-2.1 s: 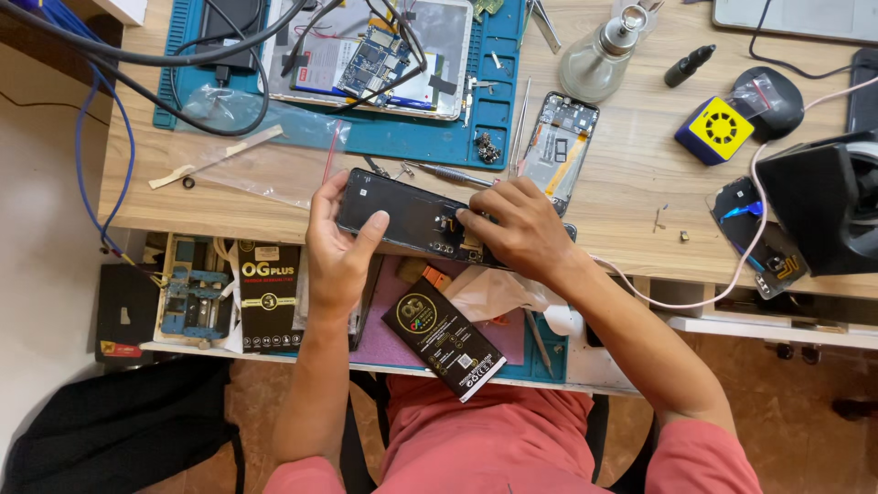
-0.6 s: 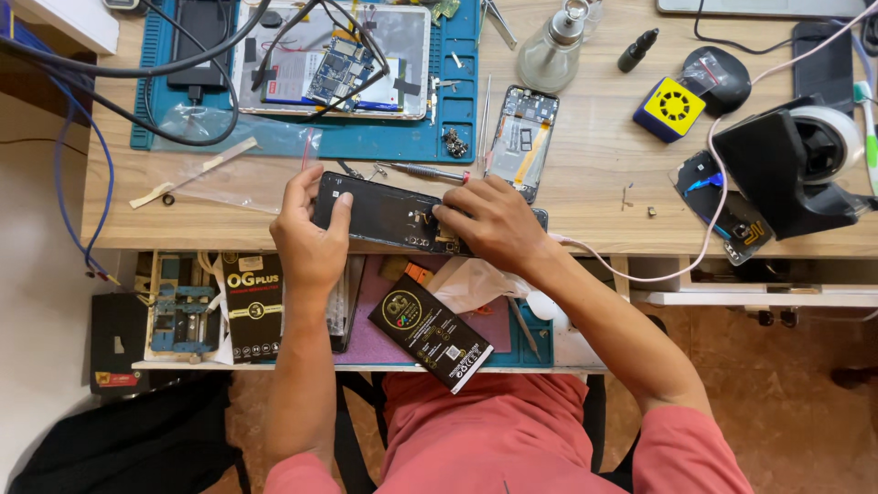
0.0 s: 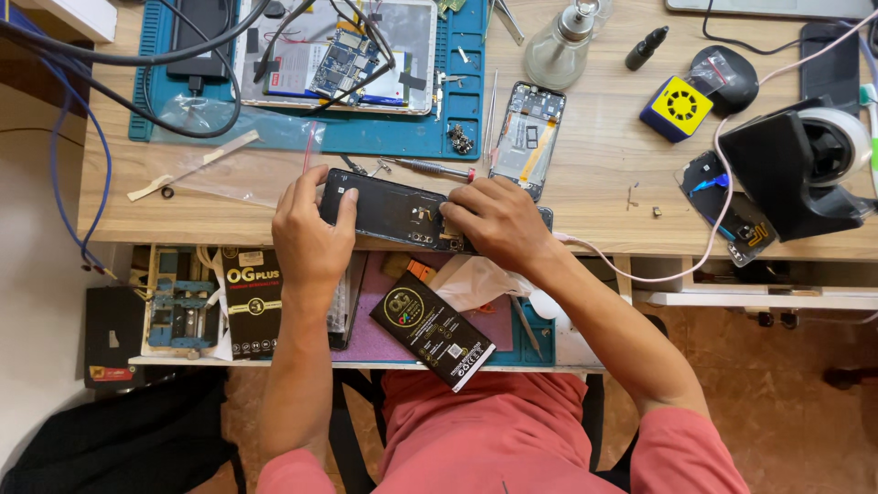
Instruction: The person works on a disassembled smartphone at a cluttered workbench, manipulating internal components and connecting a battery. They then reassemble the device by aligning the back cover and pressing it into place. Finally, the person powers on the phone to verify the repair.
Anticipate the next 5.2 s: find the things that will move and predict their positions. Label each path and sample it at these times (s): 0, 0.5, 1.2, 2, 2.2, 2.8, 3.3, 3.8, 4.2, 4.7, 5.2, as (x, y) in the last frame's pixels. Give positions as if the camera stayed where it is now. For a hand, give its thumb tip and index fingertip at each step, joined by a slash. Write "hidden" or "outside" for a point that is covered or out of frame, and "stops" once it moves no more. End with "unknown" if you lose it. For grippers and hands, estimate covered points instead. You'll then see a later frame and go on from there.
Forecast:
black phone back cover: (384, 210) (390, 214) (375, 210) (364, 209) (365, 208) (363, 209) (365, 210) (365, 209) (368, 207) (367, 208) (390, 210)
left hand: (350, 191)/(327, 168) (355, 198)/(330, 174) (445, 222)/(444, 205) (444, 215)/(446, 201) (446, 219)/(445, 204) (449, 219)/(446, 207) (441, 208)/(452, 207) (446, 207)/(444, 206) (447, 204)/(445, 208) (447, 205)/(450, 207) (427, 198)/(435, 195)
right hand: (444, 210)/(448, 210) (448, 208)/(450, 211) (447, 208)/(452, 211) (452, 209)/(453, 215) (454, 211)/(453, 216) (460, 206)/(454, 199) (457, 209)/(444, 202) (456, 209)/(447, 200) (483, 208)/(481, 192) (479, 213)/(476, 209) (473, 216)/(470, 211)

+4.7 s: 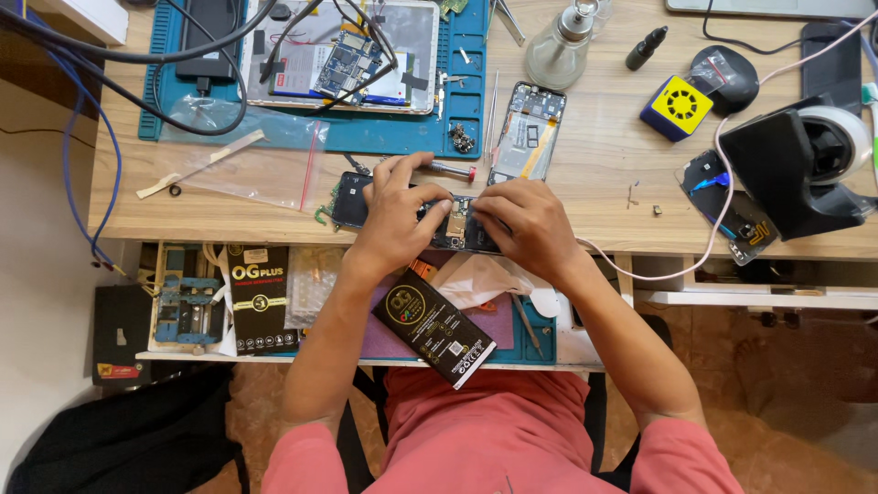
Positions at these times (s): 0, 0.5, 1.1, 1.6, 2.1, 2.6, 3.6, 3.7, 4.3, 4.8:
black phone back cover: (368, 204) (390, 207) (395, 205) (395, 207) stops
left hand: (446, 202)/(450, 204) (427, 195)/(435, 192) (423, 210)/(423, 196) (423, 209)/(422, 188) (432, 257)/(428, 183) (427, 254)/(426, 180) (435, 255)/(424, 181) (435, 255)/(424, 180) (450, 250)/(403, 198) (463, 247)/(419, 204)
right hand: (477, 210)/(475, 206) (472, 213)/(469, 208) (474, 215)/(473, 211) (471, 218)/(472, 212) (481, 255)/(488, 210) (491, 258)/(497, 215) (566, 234)/(570, 232) (566, 234)/(571, 232) (560, 245)/(562, 224) (559, 244)/(562, 223)

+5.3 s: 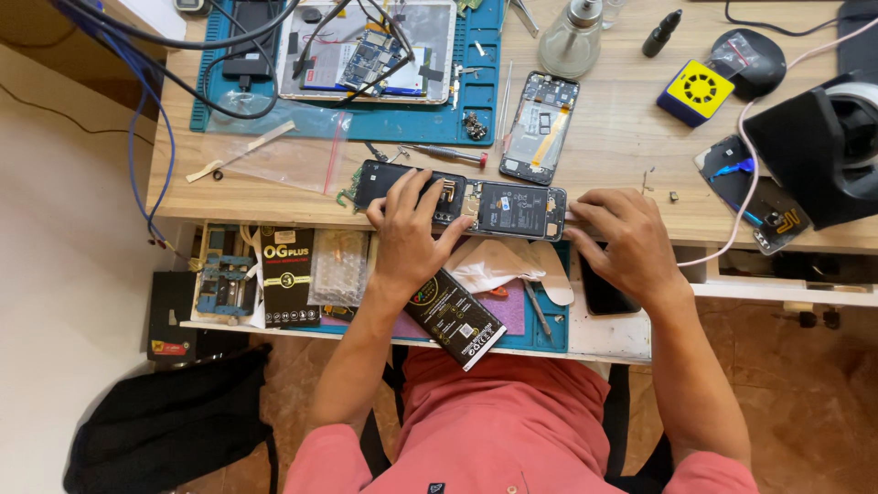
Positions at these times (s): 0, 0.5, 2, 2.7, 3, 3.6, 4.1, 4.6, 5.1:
left hand: (470, 219)/(439, 182) (468, 222)/(434, 180) (389, 272)/(362, 247) (371, 285)/(353, 267) (364, 288)/(346, 271) (361, 289)/(344, 273) (361, 288)/(346, 272) (343, 286)/(326, 270) outside/(14, 143)

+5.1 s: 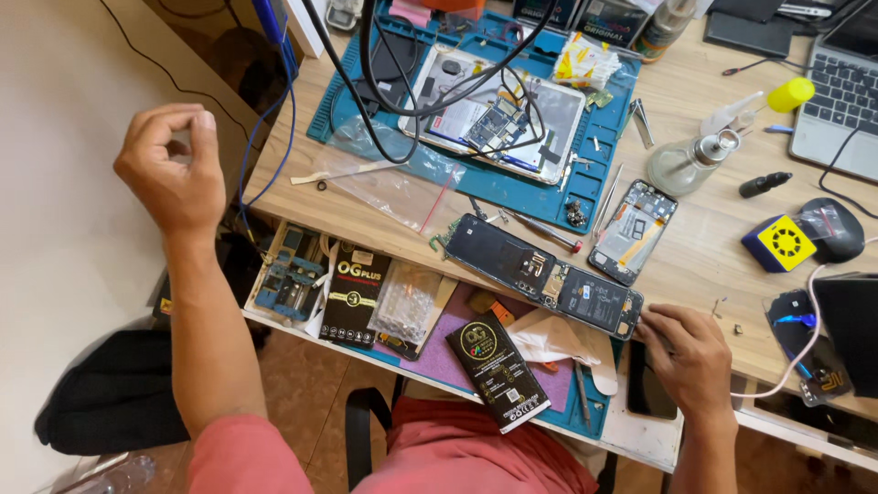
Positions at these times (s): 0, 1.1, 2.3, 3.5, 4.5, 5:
black phone back cover: (499, 255) (499, 255) (507, 253) (523, 257) stops
left hand: (197, 115)/(206, 124) (275, 154)/(217, 93) (556, 308)/(574, 261) (572, 319)/(589, 258) (473, 201)/(457, 159) (604, 340)/(650, 291)
right hand: (643, 324)/(644, 315) (635, 328)/(638, 321) (652, 320)/(656, 317) (663, 326)/(667, 320) stops

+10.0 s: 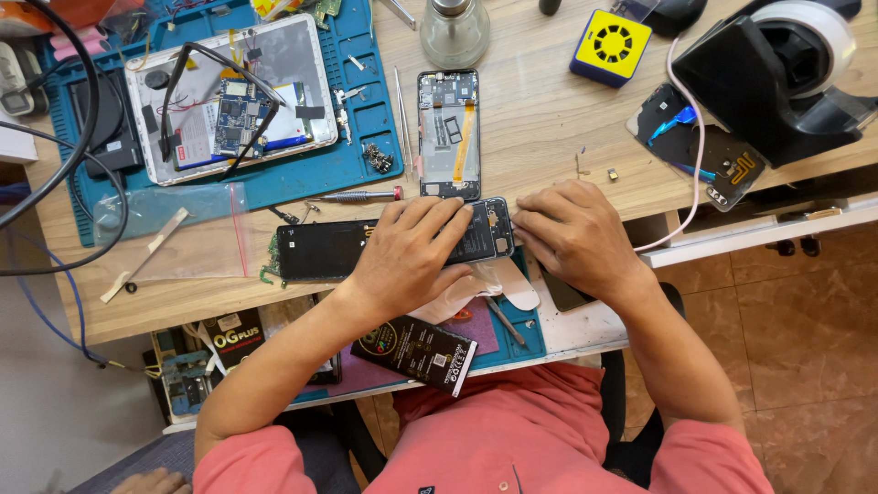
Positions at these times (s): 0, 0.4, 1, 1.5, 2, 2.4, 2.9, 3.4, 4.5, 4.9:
left hand: (468, 269)/(470, 208) (468, 270)/(470, 210) (464, 274)/(465, 211) (186, 257)/(152, 287) (297, 290)/(265, 278) (453, 281)/(438, 216) (450, 273)/(447, 217) (450, 272)/(445, 217) (381, 294)/(368, 224) (373, 288)/(367, 220)

